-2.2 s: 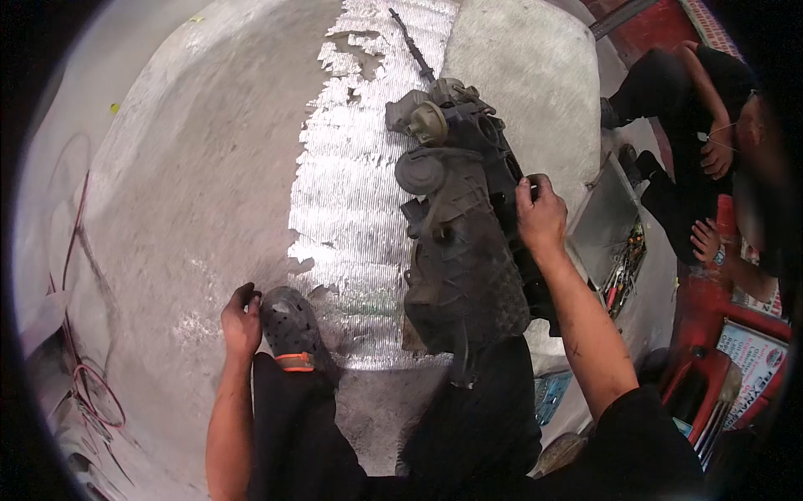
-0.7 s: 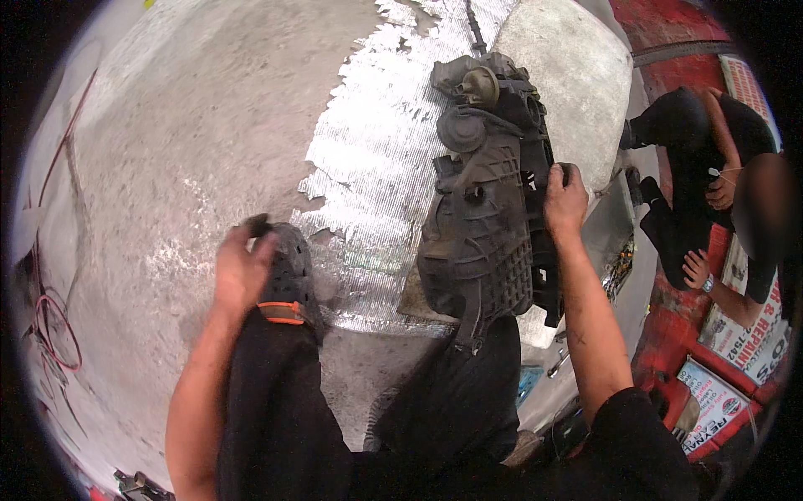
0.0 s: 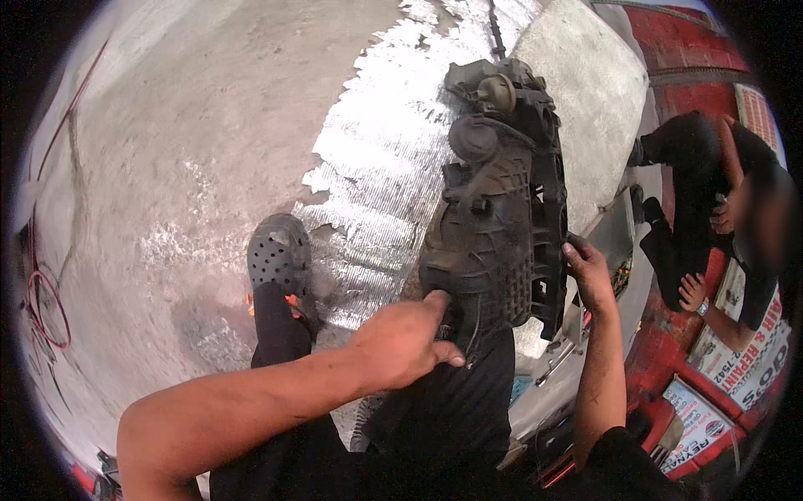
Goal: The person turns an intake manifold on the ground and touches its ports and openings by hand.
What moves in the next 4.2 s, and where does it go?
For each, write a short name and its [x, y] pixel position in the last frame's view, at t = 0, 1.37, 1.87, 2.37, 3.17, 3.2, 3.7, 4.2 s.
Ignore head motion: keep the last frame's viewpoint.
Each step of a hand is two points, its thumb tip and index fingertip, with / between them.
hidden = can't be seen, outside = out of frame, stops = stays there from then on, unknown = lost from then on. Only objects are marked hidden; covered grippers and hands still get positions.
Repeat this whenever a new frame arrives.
black intake manifold: [498, 207] [467, 214] [478, 218] [474, 213] [495, 207] [498, 209] [483, 211] [479, 222]
left hand: [462, 362]/[430, 311] [379, 391]/[361, 299] [561, 426]/[581, 398] [613, 424]/[621, 405] [518, 192]/[495, 190] [494, 159]/[468, 161] [433, 184]/[439, 197] [414, 187]/[427, 199]
right hand: [565, 243]/[561, 236] [524, 237]/[543, 220] [515, 239]/[537, 213] [526, 248]/[544, 225] [540, 231]/[557, 223] [544, 233]/[560, 225] [536, 238]/[557, 230] [518, 244]/[544, 233]

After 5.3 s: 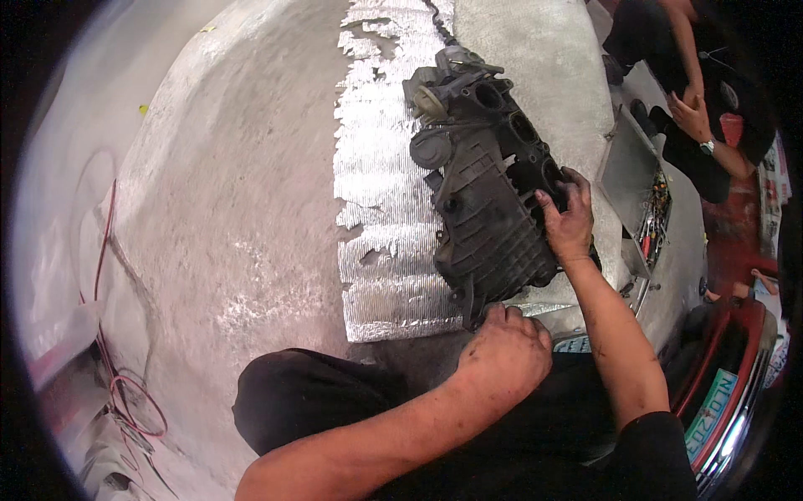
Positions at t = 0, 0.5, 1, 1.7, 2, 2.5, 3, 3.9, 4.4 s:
black intake manifold: [496, 185] [489, 187] [475, 195] [465, 192] [472, 191] [470, 195] [473, 196] [479, 202] [478, 205]
left hand: [526, 355]/[523, 340] [491, 357]/[487, 342] [463, 347]/[458, 336] [451, 342]/[449, 331] [461, 341]/[459, 335] [461, 335]/[457, 331] [453, 284]/[445, 278] [389, 156]/[396, 104] [385, 168]/[383, 112]
right hand: [541, 194]/[558, 181] [528, 206]/[549, 194] [511, 217]/[532, 201] [501, 225]/[517, 203] [510, 221]/[529, 198] [565, 264]/[568, 255] [547, 279]/[570, 259] [532, 281]/[558, 264] [526, 287]/[552, 272]

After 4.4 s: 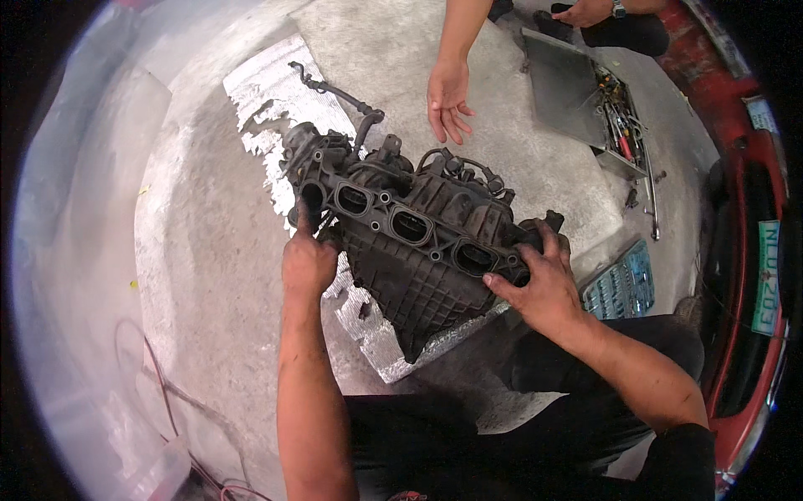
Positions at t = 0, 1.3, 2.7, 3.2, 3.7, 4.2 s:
black intake manifold: [412, 232] [407, 234] [384, 257] [371, 280] [373, 280] [370, 288]
left hand: [327, 242]/[299, 198] [355, 242]/[344, 239] [318, 291]/[332, 289] [305, 307]/[321, 307] [317, 290]/[337, 291] [331, 274]/[348, 282]
right hand: [490, 282]/[518, 248] [459, 332]/[491, 273] [423, 399]/[410, 362] [424, 444]/[400, 416] [443, 366]/[437, 340] [477, 333]/[484, 319]

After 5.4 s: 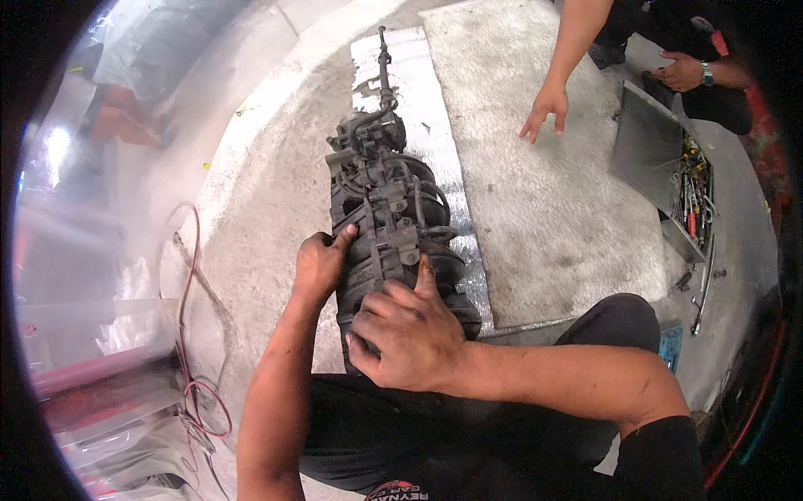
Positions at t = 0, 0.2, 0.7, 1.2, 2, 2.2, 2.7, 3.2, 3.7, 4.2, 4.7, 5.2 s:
black intake manifold: [395, 238] [397, 233] [391, 233] [392, 233] [371, 236] [349, 244] [352, 250] [383, 257] [444, 249] [440, 254] [440, 251] [436, 260]
left hand: [353, 228]/[330, 253] [352, 230]/[336, 251] [345, 233]/[342, 253] [331, 235]/[327, 251] [292, 258]/[302, 263] [282, 264]/[295, 267] [298, 256]/[303, 250] [329, 280]/[340, 274] [393, 251]/[411, 247] [375, 248]/[402, 256] [386, 264]/[397, 264] [377, 281]/[381, 288]
right hand: [354, 345]/[366, 333] [358, 341]/[372, 332] [348, 353]/[361, 335] [321, 349]/[331, 333] [270, 365]/[273, 344] [266, 330]/[275, 316] [391, 179]/[384, 193] [401, 200]/[425, 193] [469, 199]/[483, 187] [452, 211]/[480, 192] [449, 208]/[482, 187] [435, 225]/[472, 201]

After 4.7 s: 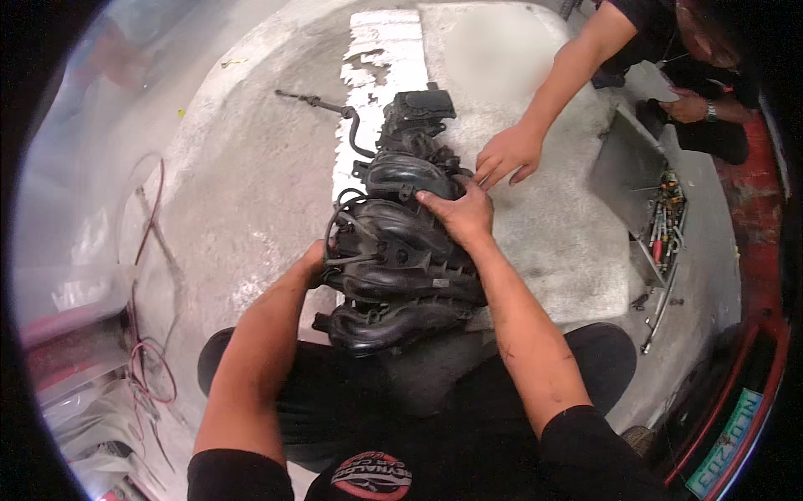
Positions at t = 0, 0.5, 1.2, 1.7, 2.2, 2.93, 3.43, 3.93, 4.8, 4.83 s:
left hand: [344, 243]/[355, 245] [332, 261]/[334, 268] [301, 182]/[289, 163] [389, 286]/[372, 261] [407, 291]/[392, 266] [392, 302]/[386, 263] [346, 351]/[332, 281] [331, 437]/[295, 383] [314, 391]/[295, 337] [315, 391]/[295, 337]
right hand: [419, 196]/[455, 180] [402, 210]/[443, 193] [388, 350]/[388, 342] [461, 269]/[462, 259] [464, 294]/[465, 281] [433, 317]/[435, 301] [456, 211]/[467, 213] [460, 225]/[470, 211] [507, 196]/[499, 198] [503, 201]/[496, 204]

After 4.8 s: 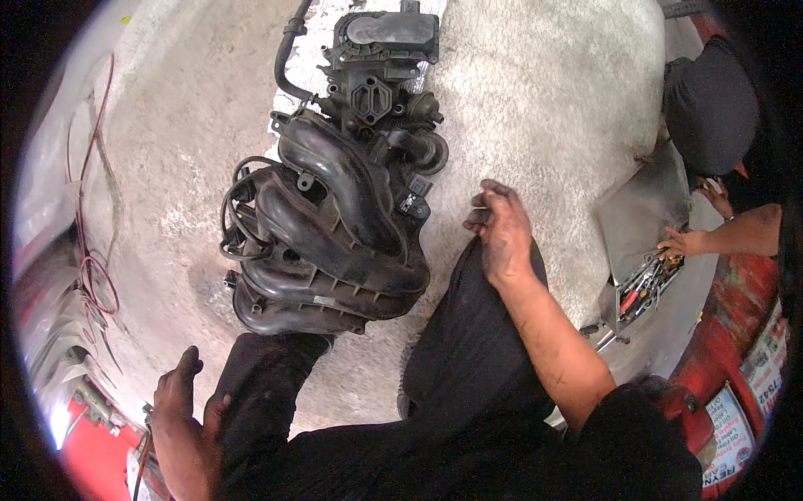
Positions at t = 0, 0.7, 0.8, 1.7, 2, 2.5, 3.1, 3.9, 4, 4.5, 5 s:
black intake manifold: [339, 200] [329, 203] [329, 204] [334, 205] [334, 203] [334, 205] [338, 218] [362, 222] [364, 223] [372, 225] [387, 228]
left hand: [208, 405]/[187, 352] [222, 440]/[186, 384] [220, 459]/[173, 403] [189, 175]/[225, 181] [210, 177]/[254, 193] [225, 177]/[257, 197] [216, 197]/[241, 195] [256, 251]/[278, 221] [259, 251]/[279, 223] [269, 253]/[286, 229] [291, 268]/[305, 234]
right hand: [487, 193]/[478, 186] [409, 225]/[420, 212] [404, 222]/[423, 208] [423, 209]/[435, 204] [427, 213]/[437, 207] [438, 213]/[441, 209] [472, 214]/[459, 214] [490, 217]/[474, 219] [491, 218]/[475, 218] [495, 216]/[479, 219] [504, 215]/[485, 214]

